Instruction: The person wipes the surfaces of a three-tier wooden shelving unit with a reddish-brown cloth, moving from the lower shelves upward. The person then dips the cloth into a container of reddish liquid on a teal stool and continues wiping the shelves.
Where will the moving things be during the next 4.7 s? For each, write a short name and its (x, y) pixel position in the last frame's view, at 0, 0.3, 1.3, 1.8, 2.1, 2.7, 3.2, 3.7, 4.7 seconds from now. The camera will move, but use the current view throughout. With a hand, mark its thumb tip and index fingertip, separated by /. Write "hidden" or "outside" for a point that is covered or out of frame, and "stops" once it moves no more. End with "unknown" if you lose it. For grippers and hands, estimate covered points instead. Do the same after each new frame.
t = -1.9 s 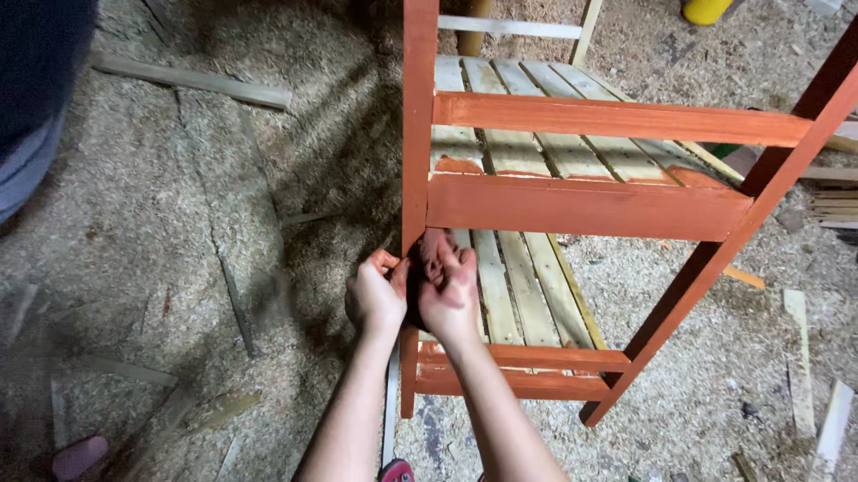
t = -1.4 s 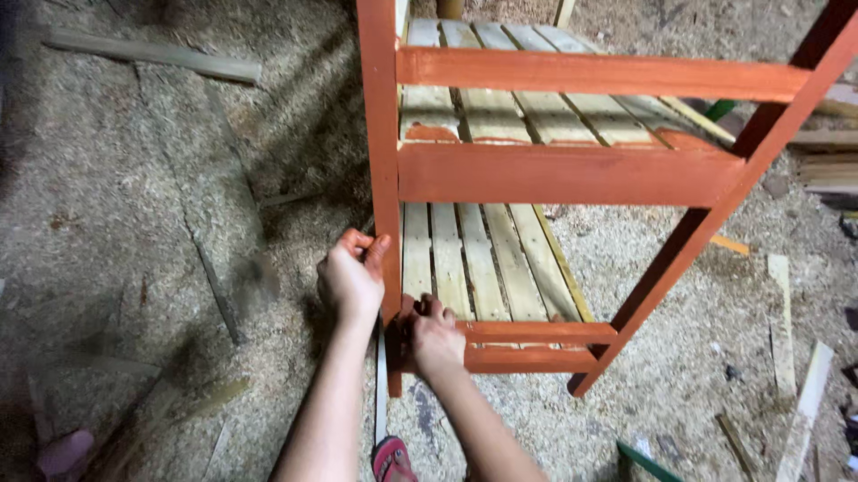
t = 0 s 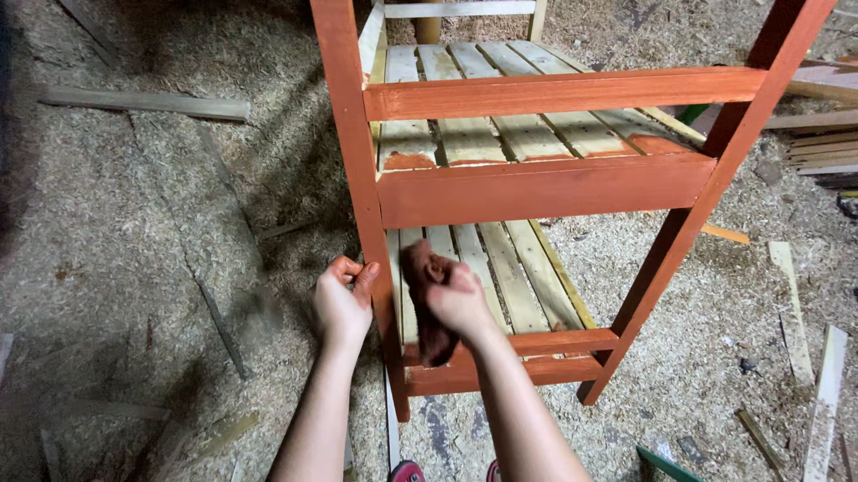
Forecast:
reddish-brown cloth: (426, 297) (396, 265) (422, 356) (420, 323) (413, 331) (415, 338) (548, 319) (495, 322) (465, 327)
left hand: (375, 268)/(361, 278) (367, 271)/(359, 274) (374, 259)/(363, 274) (388, 348)/(387, 338) (393, 341)/(388, 331) (405, 370)/(402, 348) (413, 364)/(415, 353) (421, 369)/(403, 352) (394, 376)/(401, 351)
right hand: (420, 277)/(420, 270) (392, 271)/(396, 230) (450, 356)/(446, 348) (417, 352)/(417, 338) (419, 365)/(411, 348) (423, 358)/(403, 335) (547, 341)/(539, 317) (505, 343)/(492, 325) (484, 360)/(462, 325)

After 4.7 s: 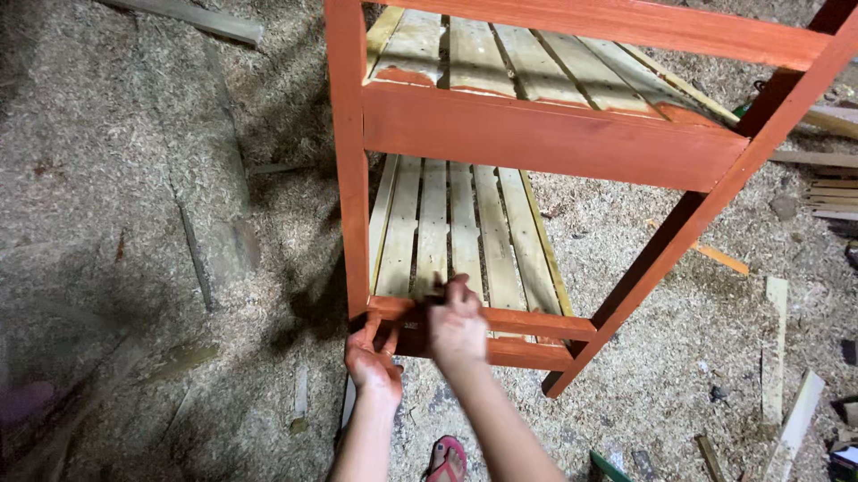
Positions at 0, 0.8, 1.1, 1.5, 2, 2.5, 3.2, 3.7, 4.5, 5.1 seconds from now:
reddish-brown cloth: (442, 295) (408, 310) (564, 317) (549, 310) (504, 314) (565, 332) (472, 335) (423, 303) (422, 333) (413, 364)
left hand: (361, 329)/(373, 307) (368, 331)/(376, 315) (366, 330)/(373, 316) (368, 329)/(373, 314) (362, 323)/(369, 308) (350, 328)/(344, 303) (356, 331)/(352, 309) (377, 350)/(369, 309) (355, 336)/(360, 302) (318, 341)/(329, 319)
right hand: (455, 330)/(440, 293) (429, 323)/(427, 290) (579, 353)/(551, 319) (543, 310)/(547, 295) (516, 328)/(504, 304) (542, 344)/(580, 343) (483, 351)/(499, 334) (428, 289)/(440, 292) (417, 355)/(438, 333) (428, 379)/(444, 358)

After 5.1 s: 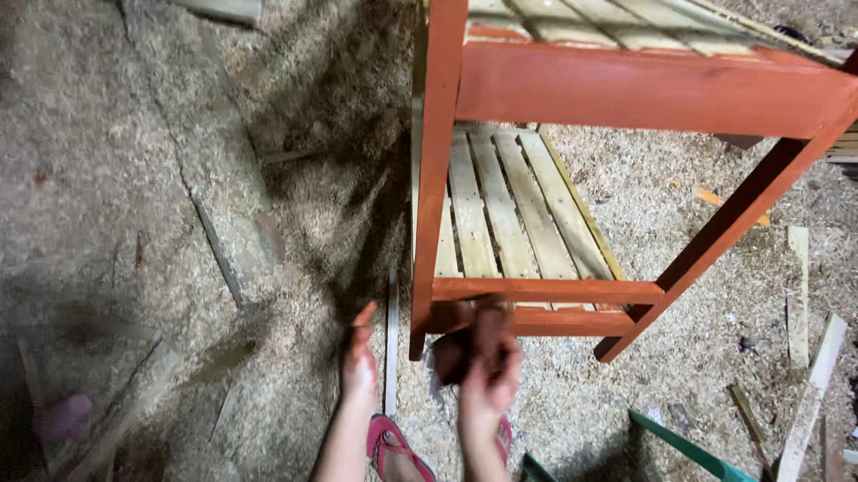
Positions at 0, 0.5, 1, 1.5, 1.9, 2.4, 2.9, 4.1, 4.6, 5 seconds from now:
reddish-brown cloth: (466, 341) (417, 332) (474, 323) (549, 363) (519, 336) (332, 355) (425, 325) (571, 315) (586, 311) (604, 354)
left hand: (366, 327)/(370, 304) (359, 326)/(362, 302) (373, 334)/(382, 313) (364, 349)/(371, 326) (378, 357)/(381, 332) (330, 359)/(328, 336) (368, 381)/(363, 357) (468, 355)/(464, 336) (475, 355)/(470, 338) (498, 364)/(491, 344)
right hand: (483, 355)/(498, 332) (421, 348)/(431, 320) (483, 336)/(487, 309) (599, 367)/(591, 359) (520, 339)/(522, 329) (359, 353)/(339, 341) (430, 357)/(425, 338) (553, 317)/(572, 294) (596, 332)/(586, 304) (620, 381)/(607, 354)

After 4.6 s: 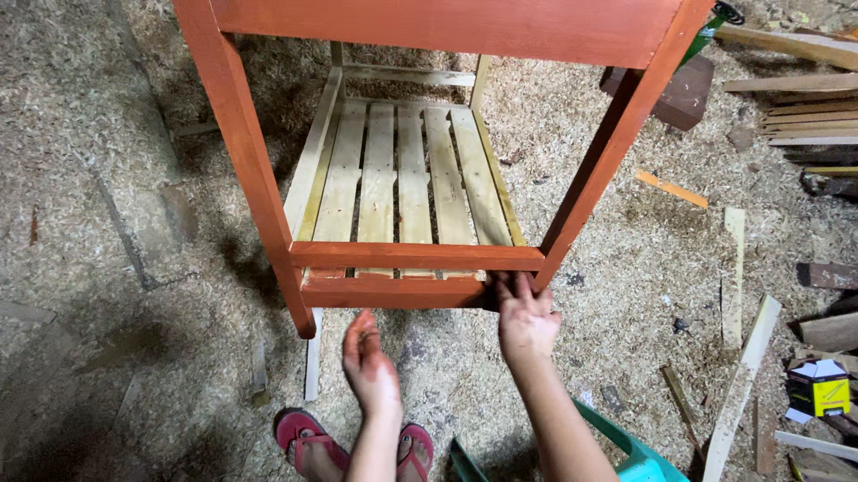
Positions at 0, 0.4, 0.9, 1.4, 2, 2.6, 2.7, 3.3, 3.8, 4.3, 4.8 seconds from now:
reddish-brown cloth: (500, 288) (510, 330) (478, 306) (318, 309) (252, 288) (270, 266) (285, 260) (325, 233) (419, 129) (618, 40) outside
left hand: (373, 333)/(371, 315) (403, 343)/(399, 323) (366, 351)/(361, 334) (258, 347)/(257, 331) (219, 297)/(215, 276) (254, 235)/(260, 201) (263, 214)/(276, 181) (280, 88)/(327, 124) outside outside (519, 14)/outside
right hand: (508, 309)/(500, 281) (522, 358)/(514, 330) (473, 322)/(496, 301) (307, 323)/(336, 296) (277, 293)/(282, 253) (260, 254)/(314, 211) (286, 236)/(329, 195) (359, 168)/(383, 102) (484, 77)/(469, 59) outside outside

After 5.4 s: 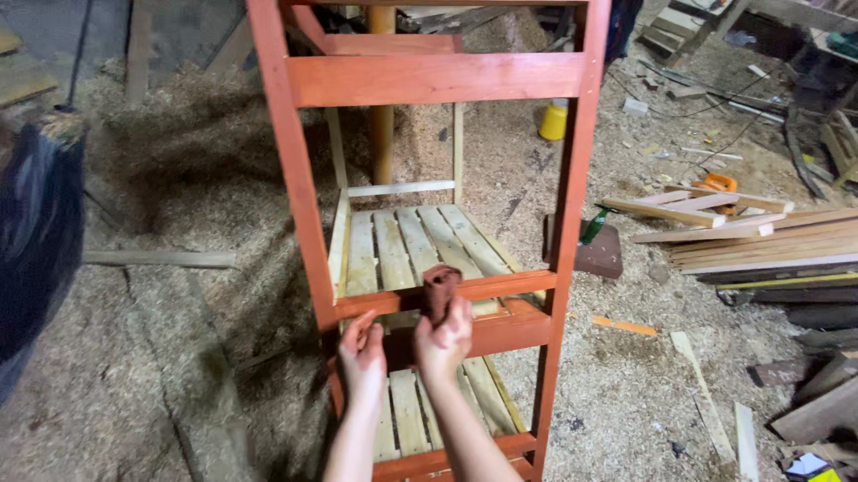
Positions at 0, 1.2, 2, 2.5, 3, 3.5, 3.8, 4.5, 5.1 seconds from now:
reddish-brown cloth: (440, 291) (365, 307) (382, 303) (297, 343) (379, 328) (365, 341) (377, 334) (399, 327) (380, 353)
left hand: (378, 322)/(373, 308) (302, 336)/(300, 324) (296, 346)/(294, 335) (274, 360)/(269, 347) (350, 350)/(352, 339) (347, 325)/(307, 321) (361, 325)/(351, 302) (385, 354)/(378, 342) (360, 321)/(383, 319)
right hand: (427, 317)/(458, 297) (365, 313)/(375, 287) (380, 324)/(399, 296) (287, 347)/(301, 315) (425, 304)/(397, 294) (395, 347)/(422, 292) (388, 322)/(394, 298) (431, 294)/(431, 278) (395, 352)/(385, 326)

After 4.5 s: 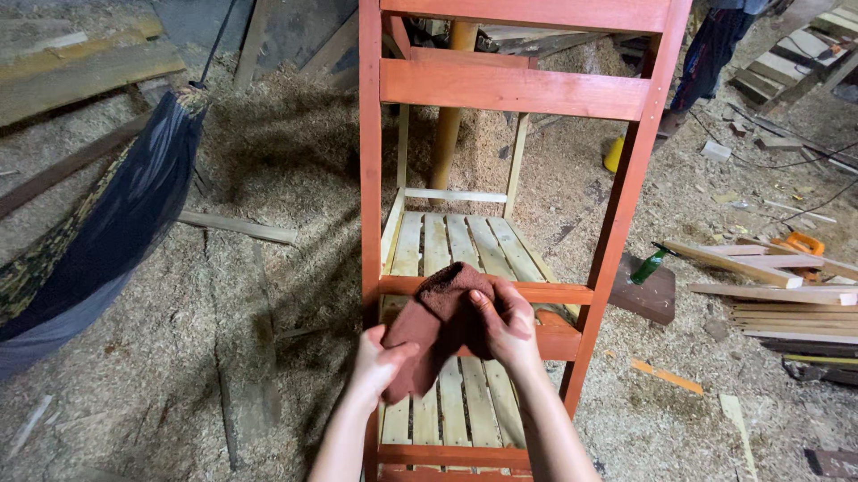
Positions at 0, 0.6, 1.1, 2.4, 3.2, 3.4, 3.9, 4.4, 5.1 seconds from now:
reddish-brown cloth: (437, 323) (416, 342) (426, 344) (475, 347) (600, 315) (583, 314) (472, 305) (377, 297) (426, 256)
left hand: (420, 346)/(415, 335) (402, 310)/(424, 314) (407, 349)/(413, 347) (447, 315)/(473, 318) (508, 334)/(505, 323) (482, 336)/(478, 324) (410, 340)/(406, 328) (327, 360)/(326, 346) (349, 322)/(351, 316)
right hand: (473, 296)/(476, 281) (431, 343)/(426, 317) (465, 316)/(449, 316) (471, 349)/(490, 318) (590, 329)/(627, 317) (570, 330)/(605, 316) (461, 319)/(499, 313) (368, 313)/(405, 295) (436, 247)/(432, 249)

